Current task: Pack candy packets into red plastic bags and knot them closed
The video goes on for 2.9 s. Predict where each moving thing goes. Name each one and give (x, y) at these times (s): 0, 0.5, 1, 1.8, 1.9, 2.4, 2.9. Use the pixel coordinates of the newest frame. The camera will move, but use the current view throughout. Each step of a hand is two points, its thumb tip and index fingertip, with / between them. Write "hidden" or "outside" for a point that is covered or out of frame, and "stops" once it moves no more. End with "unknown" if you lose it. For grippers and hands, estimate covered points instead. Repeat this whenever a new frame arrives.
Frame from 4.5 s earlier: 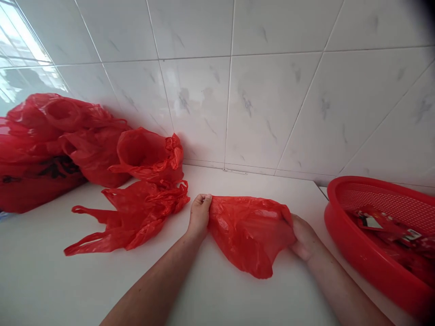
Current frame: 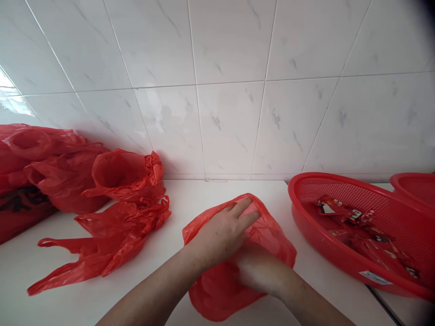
red plastic bag: (238, 254) (230, 237) (233, 235) (230, 240) (227, 242) (232, 240) (232, 245)
left hand: (243, 231)/(259, 216) (234, 241)/(238, 209) (223, 242)/(229, 210) (205, 244)/(213, 237) (195, 248)/(207, 238) (194, 229)/(202, 213) (199, 220)/(201, 220)

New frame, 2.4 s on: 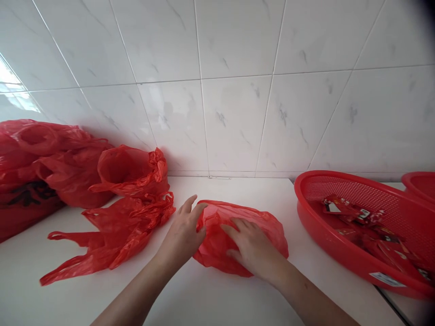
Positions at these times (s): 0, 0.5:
left hand: (199, 226)/(207, 209) (204, 217)/(205, 217)
right hand: (234, 249)/(224, 231) (235, 255)/(225, 240)

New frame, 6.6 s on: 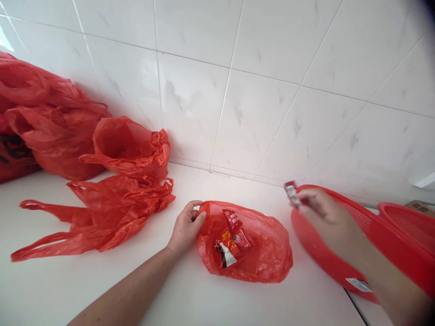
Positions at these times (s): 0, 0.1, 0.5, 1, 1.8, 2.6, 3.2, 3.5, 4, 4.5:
red plastic bag: (246, 243) (243, 244) (239, 244) (241, 247) (256, 217) (260, 223) (248, 260) (246, 256) (233, 222) (228, 220)
small red and white candy packet: (292, 194) (259, 216) (229, 224) (229, 224) hidden hidden hidden hidden hidden hidden
left hand: (207, 213)/(205, 207) (205, 212)/(204, 207) (204, 217)/(203, 205) (203, 248)/(211, 234) (197, 149)/(186, 133) (214, 165)/(206, 148) (205, 297)/(210, 215) (216, 303)/(221, 218) (221, 206)/(222, 207) (211, 205)/(216, 206)
right hand: (301, 205)/(297, 199) (266, 230)/(255, 227) (262, 231)/(257, 210) (266, 250)/(271, 238) (322, 204)/(320, 195) (342, 193)/(341, 196) (305, 219)/(308, 179) unknown

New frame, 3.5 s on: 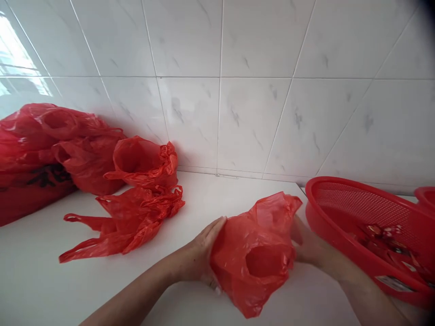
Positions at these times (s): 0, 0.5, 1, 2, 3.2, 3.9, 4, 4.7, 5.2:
red plastic bag: (255, 254) (241, 222) (236, 219) (250, 229) (246, 221) (244, 236) (245, 241) (244, 246) (244, 247)
left hand: (225, 298)/(227, 217) (227, 207)/(229, 207) (218, 207)/(223, 207) unknown

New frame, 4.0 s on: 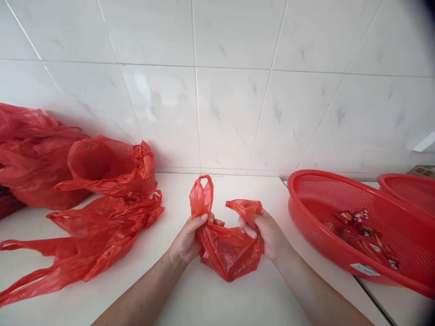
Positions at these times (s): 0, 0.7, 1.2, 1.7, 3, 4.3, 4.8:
red plastic bag: (228, 247) (226, 254) (227, 254) (227, 241) (232, 258) (241, 237) (240, 234)
left hand: (207, 216)/(211, 221) (216, 219)/(217, 209) (212, 213)/(213, 213) (198, 201)/(201, 208) (226, 229)/(226, 235) (223, 242)/(219, 248) (234, 266)/(221, 207)
right hand: (243, 212)/(239, 210) (231, 230)/(228, 222) (232, 228)/(226, 223) (262, 199)/(266, 197) (242, 210)/(235, 228) (257, 204)/(253, 204) (262, 208)/(257, 193)

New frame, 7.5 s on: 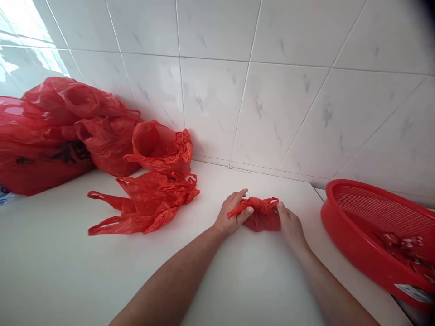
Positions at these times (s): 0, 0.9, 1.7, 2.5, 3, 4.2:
red plastic bag: (260, 215) (256, 210) (259, 213) (266, 224) (260, 225) (258, 227)
left hand: (251, 208)/(248, 190) (232, 202)/(238, 203) (241, 196)/(242, 201) (264, 220)/(263, 202) (251, 208)/(249, 209) (251, 209)/(246, 218)

